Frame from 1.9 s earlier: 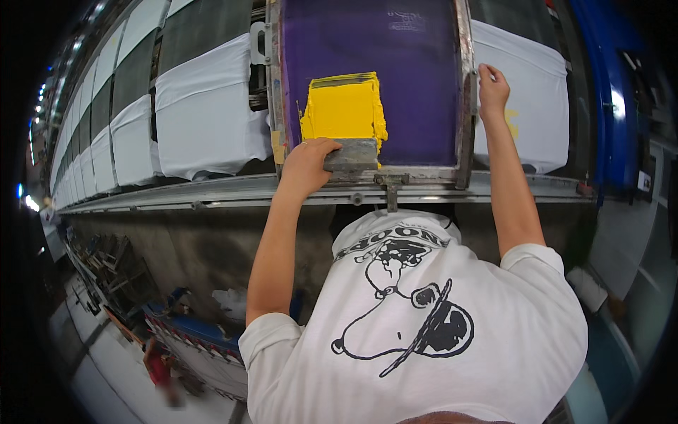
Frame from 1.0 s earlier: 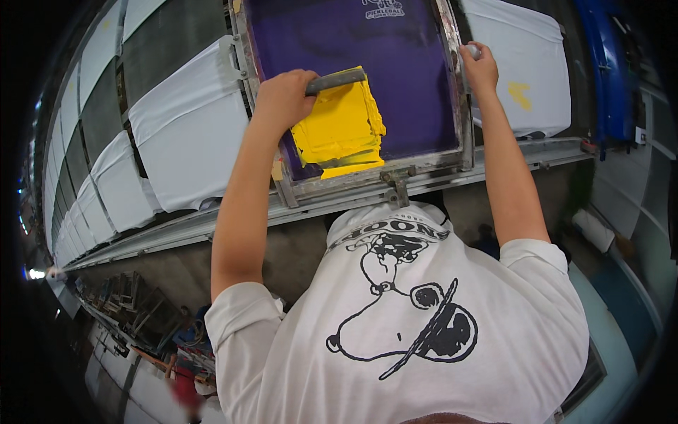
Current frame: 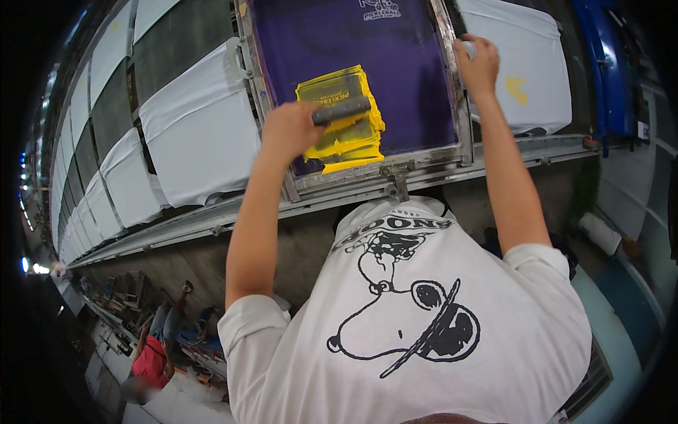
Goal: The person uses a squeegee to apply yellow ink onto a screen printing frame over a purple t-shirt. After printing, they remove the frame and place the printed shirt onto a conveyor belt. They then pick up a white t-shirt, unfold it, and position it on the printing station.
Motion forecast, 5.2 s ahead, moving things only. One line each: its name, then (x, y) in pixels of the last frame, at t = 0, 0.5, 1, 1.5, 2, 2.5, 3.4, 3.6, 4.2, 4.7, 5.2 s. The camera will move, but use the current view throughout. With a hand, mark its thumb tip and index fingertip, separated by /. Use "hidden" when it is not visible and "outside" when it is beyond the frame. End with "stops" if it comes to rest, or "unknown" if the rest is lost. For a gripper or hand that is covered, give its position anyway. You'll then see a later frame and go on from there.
purple screen printing frame: (350, 66) (351, 59) (245, 104) (212, 128) (204, 127) (171, 137) (201, 130) (201, 124) (161, 177) (169, 147) (174, 143)
gray squeegee: (337, 111) (344, 154) (243, 198) (199, 211) (162, 182) (148, 172) (162, 180) (177, 214) (168, 257) (155, 250) (125, 217)
left hand: (324, 127)/(320, 114) (331, 179)/(340, 155) (236, 219)/(236, 195) (189, 228)/(187, 211) (155, 192)/(153, 183) (149, 176)/(147, 169) (153, 194)/(152, 176) (172, 234)/(169, 215) (163, 274)/(160, 253) (149, 269)/(145, 247) (119, 228)/(117, 213)
right hand: (456, 42)/(468, 36) (461, 38)/(465, 40) (358, 55)/(367, 53) (267, 91)/(279, 84) (260, 91)/(277, 79) (157, 176)/(164, 166) (263, 89)/(280, 79) (266, 82)/(281, 70) (244, 102)/(257, 96) (241, 93)/(254, 83) (239, 97)/(260, 75)

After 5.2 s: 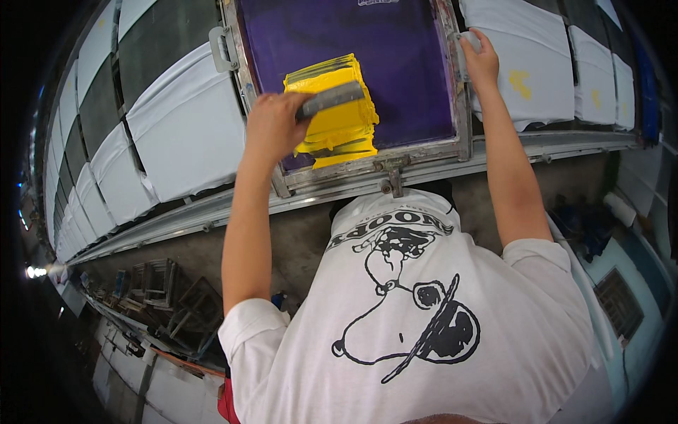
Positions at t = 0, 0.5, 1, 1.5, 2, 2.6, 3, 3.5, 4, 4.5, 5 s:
purple screen printing frame: (345, 53) (341, 53) (341, 53) (345, 52) (388, 39) (380, 42) (382, 36) (350, 37) (348, 41) (364, 31) (365, 45)
gray squeegee: (327, 102) (316, 66) (333, 140) (327, 113) (321, 155) (300, 161) (297, 160) (320, 136) (342, 144) (351, 137) (341, 77)
left hand: (308, 115)/(309, 97) (303, 74)/(297, 68) (321, 151)/(321, 138) (301, 136)/(312, 108) (304, 184)/(313, 151) (286, 177)/(294, 151) (280, 176)/(289, 151) (298, 158)/(309, 129) (323, 166)/(329, 137) (331, 162)/(335, 132) (314, 93)/(319, 77)
right hand: (462, 39)/(471, 30) (329, 67)/(331, 47) (350, 138)/(352, 117) (463, 30)/(469, 31) (471, 24)/(473, 24) (456, 41)/(467, 36) (452, 39)/(463, 36) (468, 24)/(476, 20) (474, 17)/(473, 16) (480, 22)/(484, 20) (480, 31)/(492, 28)

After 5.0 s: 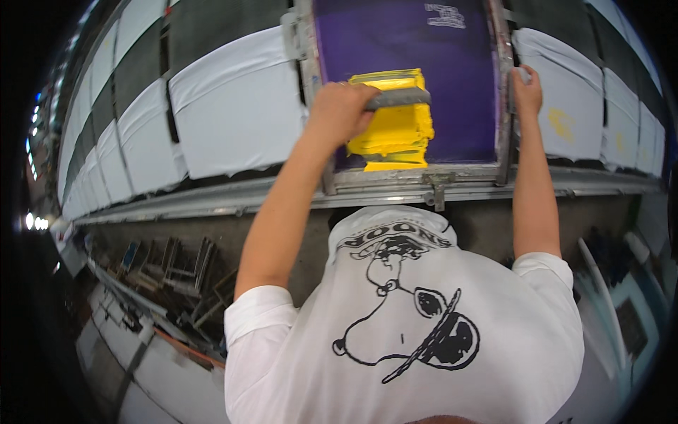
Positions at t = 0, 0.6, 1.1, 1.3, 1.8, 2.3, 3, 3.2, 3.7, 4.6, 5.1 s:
purple screen printing frame: (409, 69) (409, 69) (409, 69) (409, 69) (405, 62) (408, 62) (407, 52) (402, 55) (424, 58) (404, 54) (304, 59)
gray squeegee: (394, 100) (379, 72) (385, 142) (387, 134) (385, 115) (384, 174) (400, 121) (396, 79) (384, 81) (388, 136) (281, 190)
left hand: (368, 110)/(374, 96) (365, 80)/(362, 70) (374, 149)/(377, 134) (375, 147)/(371, 132) (360, 131)/(374, 106) (359, 197)/(377, 166) (368, 138)/(386, 111) (365, 90)/(383, 72) (370, 85)/(371, 68) (356, 160)/(381, 127) (261, 212)/(271, 183)
right hand: (512, 68)/(523, 66) (402, 68)/(407, 50) (398, 148)/(398, 137) (439, 92)/(447, 78) (515, 61)/(518, 61) (543, 54)/(540, 53) (526, 70)/(531, 69) (527, 70)/(532, 69) (395, 94)/(404, 79) (532, 65)/(533, 67) (504, 26)/(499, 32)

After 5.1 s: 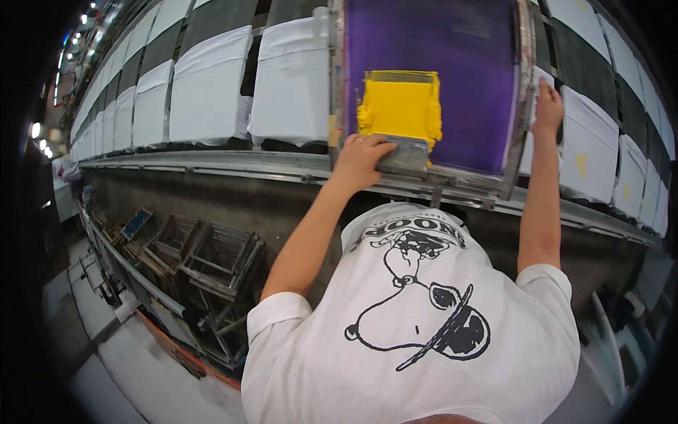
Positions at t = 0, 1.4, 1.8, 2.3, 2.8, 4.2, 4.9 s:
purple screen printing frame: (432, 74) (307, 71) (307, 71) (338, 73) (243, 77) (199, 93) (235, 85)
gray squeegee: (398, 154) (296, 86) (295, 124) (292, 134) (222, 141) (192, 118) (194, 117)
left hand: (375, 168)/(393, 146) (285, 88)/(292, 81) (280, 133)/(287, 122) (275, 150)/(287, 128) (211, 155)/(217, 137) (187, 121)/(191, 115) (184, 127)/(190, 113)
right hand: (541, 79)/(538, 83) (299, 92)/(302, 83) (317, 100)/(328, 92) (432, 68)/(442, 73) (333, 47)/(343, 49) (194, 123)/(192, 115) (278, 68)/(292, 69)

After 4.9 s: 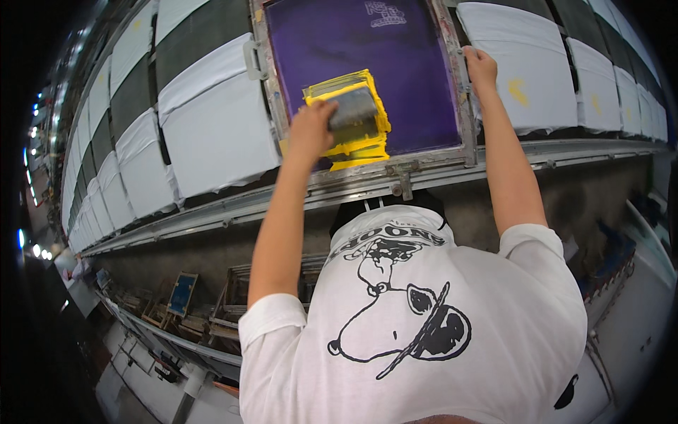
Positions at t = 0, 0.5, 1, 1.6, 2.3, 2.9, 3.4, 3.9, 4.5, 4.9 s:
purple screen printing frame: (362, 66) (301, 75) (225, 112) (230, 116) (193, 132) (229, 110) (158, 147) (160, 154) (163, 156) (133, 174)
gray squeegee: (346, 111) (297, 166) (206, 194) (193, 139) (200, 189) (203, 181) (168, 205) (145, 215) (137, 180) (133, 179)
left hand: (325, 130)/(335, 105) (286, 190)/(289, 162) (202, 211)/(201, 193) (185, 149)/(190, 139) (197, 195)/(198, 183) (198, 196)/(198, 179) (168, 218)/(163, 202) (142, 222)/(142, 211) (133, 185)/(135, 176) (132, 182)/(134, 176)
right hand: (464, 47)/(467, 50) (432, 25)/(434, 26) (290, 73)/(299, 70) (286, 80)/(304, 73) (205, 187)/(204, 179) (291, 71)/(306, 66) (199, 97)/(212, 92) (174, 133)/(184, 128) (174, 138)/(186, 130) (132, 184)/(134, 176)

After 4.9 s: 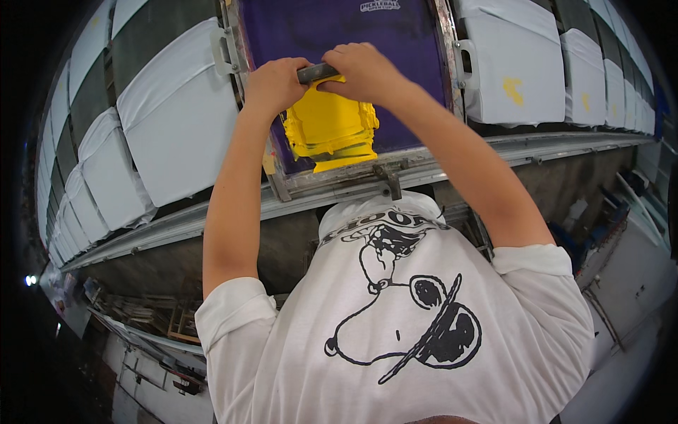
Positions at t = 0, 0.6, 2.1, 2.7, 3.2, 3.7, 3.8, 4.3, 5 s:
purple screen printing frame: (343, 58) (347, 54) (334, 50) (323, 49) (323, 49) (327, 36) (334, 28) (286, 14) (300, 38)
gray squeegee: (318, 73) (326, 99) (315, 126) (289, 68) (314, 146) (315, 175) (320, 192) (292, 242) (209, 84)
left hand: (306, 82)/(308, 69) (310, 117)/(313, 101) (292, 151)/(300, 123) (267, 84)/(274, 67) (289, 168)/(291, 149) (292, 203)/(305, 167) (297, 220)/(310, 185) (263, 278)/(268, 235) (168, 137)/(187, 88)
right hand: (327, 80)/(335, 65) (451, 36)/(464, 32) (477, 36)/(483, 35) (302, 81)/(309, 56) (384, 102)/(396, 80) (486, 27)/(484, 31) (504, 22)/(500, 24) (545, 19)/(534, 17) (530, 29)/(533, 27)

